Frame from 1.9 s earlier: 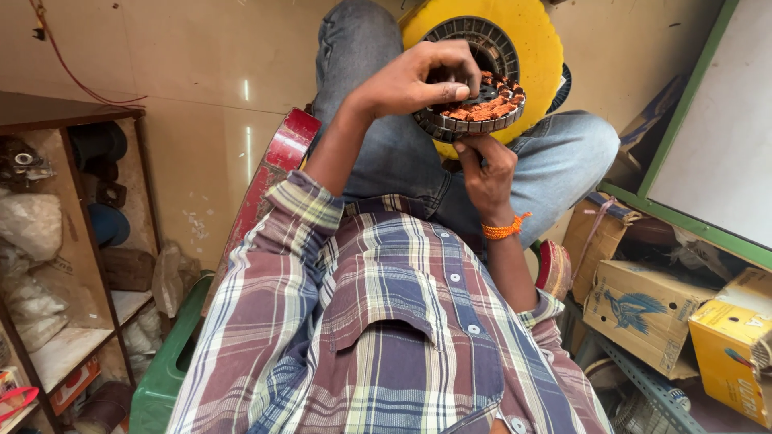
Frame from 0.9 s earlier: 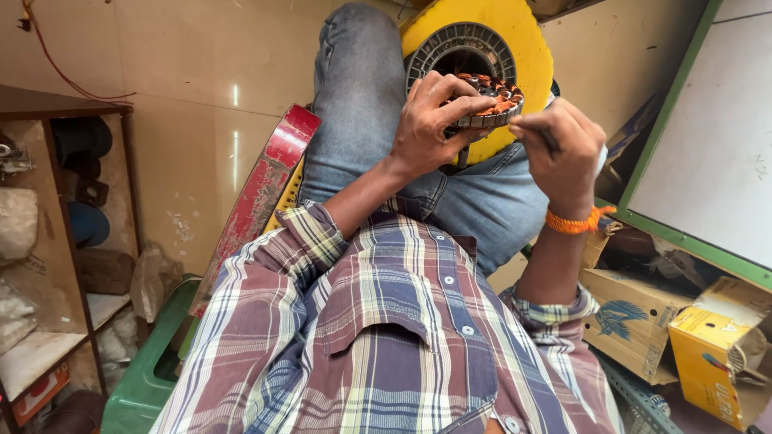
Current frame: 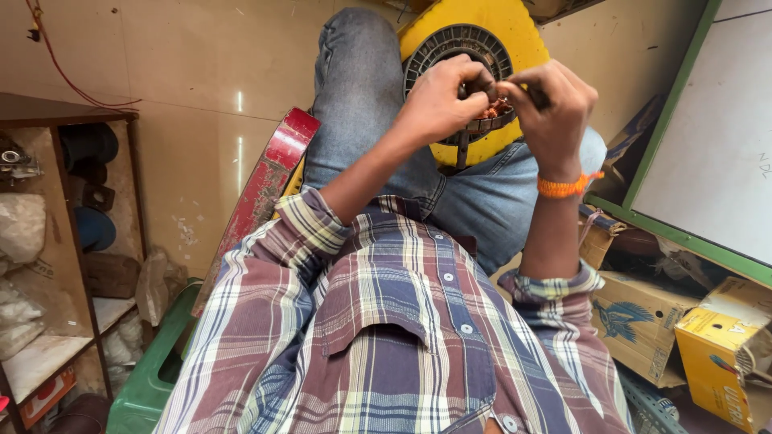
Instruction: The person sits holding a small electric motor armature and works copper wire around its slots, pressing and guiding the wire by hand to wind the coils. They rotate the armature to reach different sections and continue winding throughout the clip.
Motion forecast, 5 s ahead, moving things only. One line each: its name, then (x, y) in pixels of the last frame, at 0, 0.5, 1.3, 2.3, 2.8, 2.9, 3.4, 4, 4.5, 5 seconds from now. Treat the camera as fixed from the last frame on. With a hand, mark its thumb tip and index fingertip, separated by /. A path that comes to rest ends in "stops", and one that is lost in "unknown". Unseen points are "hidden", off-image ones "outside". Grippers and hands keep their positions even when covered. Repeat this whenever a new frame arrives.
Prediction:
thin copper wire: (497, 86) (460, 143) (484, 138) (499, 94) (493, 74) (494, 73) (489, 126) (458, 140) (521, 142) (499, 97)
left hand: (487, 98)/(490, 92) (458, 103)/(470, 95) (488, 139)/(478, 95) (484, 135)/(491, 108) (492, 133)/(482, 91) (498, 108)/(482, 63) (466, 105)/(472, 105) (458, 113)/(463, 101) (476, 132)/(484, 101) (477, 133)/(485, 104)
right hand: (498, 81)/(517, 82) (461, 146)/(466, 145) (481, 140)/(479, 131) (502, 92)/(512, 94) (498, 75)/(506, 71) (495, 73)/(507, 71) (492, 126)/(503, 125) (459, 142)/(463, 142) (519, 143)/(530, 141) (502, 96)/(509, 96)

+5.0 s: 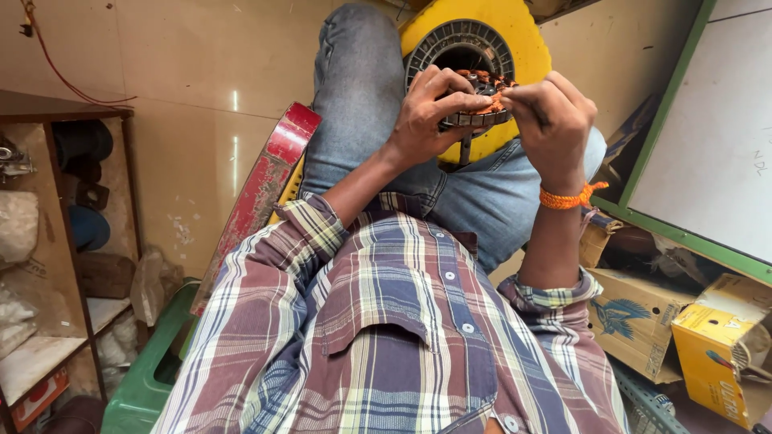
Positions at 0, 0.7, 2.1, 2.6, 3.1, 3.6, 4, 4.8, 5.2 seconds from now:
thin copper wire: (502, 94) (497, 64) (486, 132) (525, 133) (500, 80) (507, 72) (508, 98) (460, 135) (484, 135)
left hand: (479, 130)/(488, 101) (483, 126)/(491, 97) (488, 127)/(500, 83) (483, 125)/(496, 97) (484, 125)/(481, 104) (488, 115)/(485, 59) (473, 91)/(477, 87) (466, 112)/(473, 93) (487, 133)/(475, 90)
right hand: (505, 93)/(512, 94) (502, 63)/(510, 61) (485, 131)/(486, 131) (530, 128)/(536, 127) (506, 78)/(510, 76) (513, 71)/(520, 67) (509, 99)/(526, 102) (469, 147)/(459, 132) (489, 146)/(486, 132)

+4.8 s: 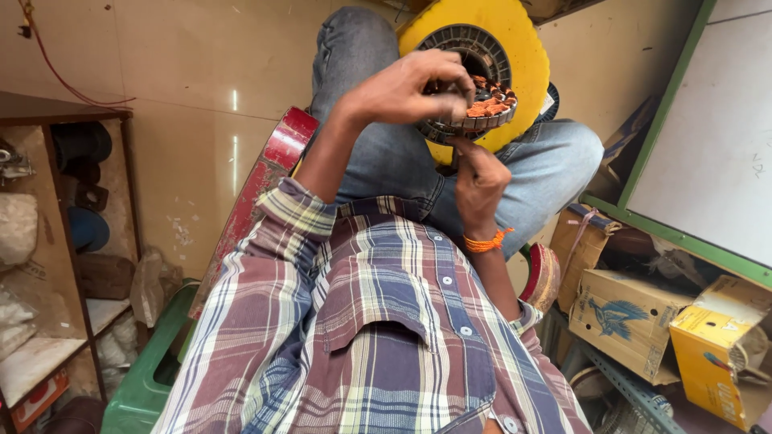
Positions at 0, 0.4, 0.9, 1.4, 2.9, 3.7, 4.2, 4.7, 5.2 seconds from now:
thin copper wire: (456, 141) (479, 140) (516, 141) (499, 83) (495, 72) (450, 145) (482, 145) (507, 124) (503, 104)
left hand: (461, 119)/(468, 101) (483, 138)/(471, 97) (477, 137)/(467, 100) (484, 139)/(473, 99) (493, 93)/(477, 71) (456, 108)/(466, 101) (483, 141)/(475, 101) (480, 136)/(469, 105) (484, 132)/(471, 104)
right hand: (465, 152)/(455, 138) (485, 151)/(482, 138) (519, 140)/(524, 138) (505, 87)/(511, 79) (498, 68)/(515, 71) (452, 146)/(453, 144) (485, 147)/(484, 144) (511, 120)/(519, 124) (505, 102)/(516, 102)

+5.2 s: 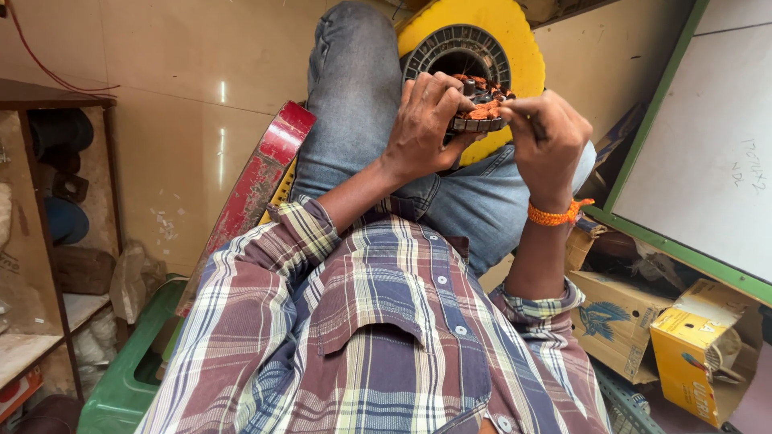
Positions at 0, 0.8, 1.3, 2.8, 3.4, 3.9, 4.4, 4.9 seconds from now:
thin copper wire: (501, 107) (497, 79) (493, 68) (512, 143) (502, 89) (485, 83) (467, 148) (451, 146)
left hand: (480, 134)/(468, 106) (491, 131)/(462, 106) (492, 100)/(473, 83) (475, 136)/(479, 105) (477, 136)/(482, 105) (488, 99)/(481, 84) (455, 108)/(466, 100) (450, 127)/(459, 105)
right hand: (503, 105)/(513, 106) (503, 75)/(512, 77) (497, 66)/(507, 68) (511, 143)/(516, 141) (504, 88)/(514, 89) (488, 82)/(502, 79) (473, 155)/(475, 147) (458, 156)/(451, 145)

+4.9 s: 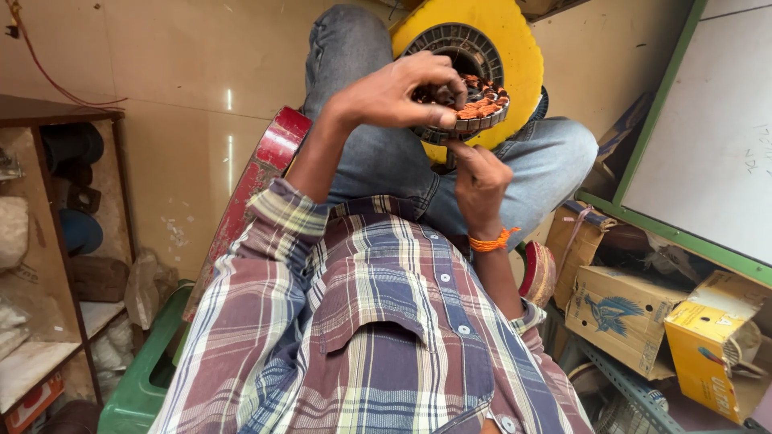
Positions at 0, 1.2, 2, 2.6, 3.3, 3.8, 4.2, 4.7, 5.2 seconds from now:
thin copper wire: (451, 142) (491, 88) (492, 105) (446, 141) (513, 143) (489, 89) (483, 82) (450, 139) (453, 141)
left hand: (449, 123)/(457, 101) (487, 131)/(468, 93) (470, 96)/(474, 92) (447, 110)/(457, 104) (474, 140)/(467, 107) (476, 134)/(471, 103) (487, 94)/(476, 71) (446, 110)/(453, 105) (454, 103)/(461, 97)
right hand: (459, 152)/(451, 141) (495, 86)/(499, 84) (489, 105)/(506, 104) (447, 145)/(449, 140) (515, 145)/(520, 136) (494, 90)/(499, 80) (488, 77)/(490, 73) (450, 140)/(461, 134) (454, 144)/(458, 143)

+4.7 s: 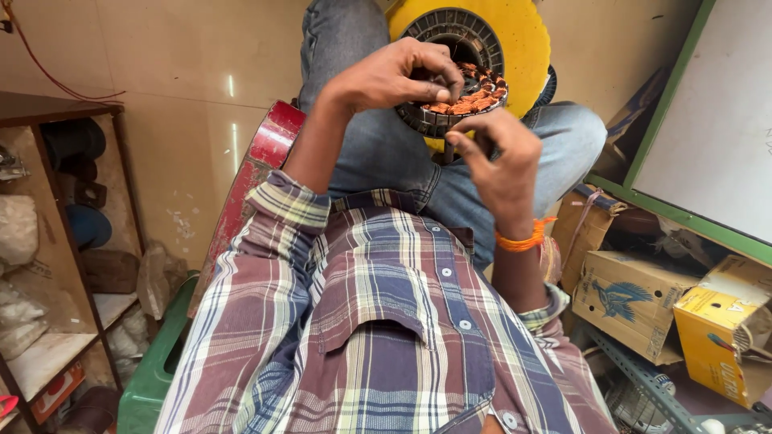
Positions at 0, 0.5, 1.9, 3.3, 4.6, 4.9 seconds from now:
thin copper wire: (450, 133) (454, 134) (489, 107) (532, 82) (449, 149) (445, 143)
left hand: (446, 103)/(454, 97) (454, 95)/(462, 88) (480, 125)/(462, 90) (469, 73)/(467, 71) (448, 97)/(452, 95) (452, 98)/(457, 89)
right hand: (450, 134)/(461, 128) (455, 136)/(459, 135) (494, 103)/(505, 107) (527, 73)/(554, 84) (464, 154)/(457, 148) (464, 155)/(450, 142)

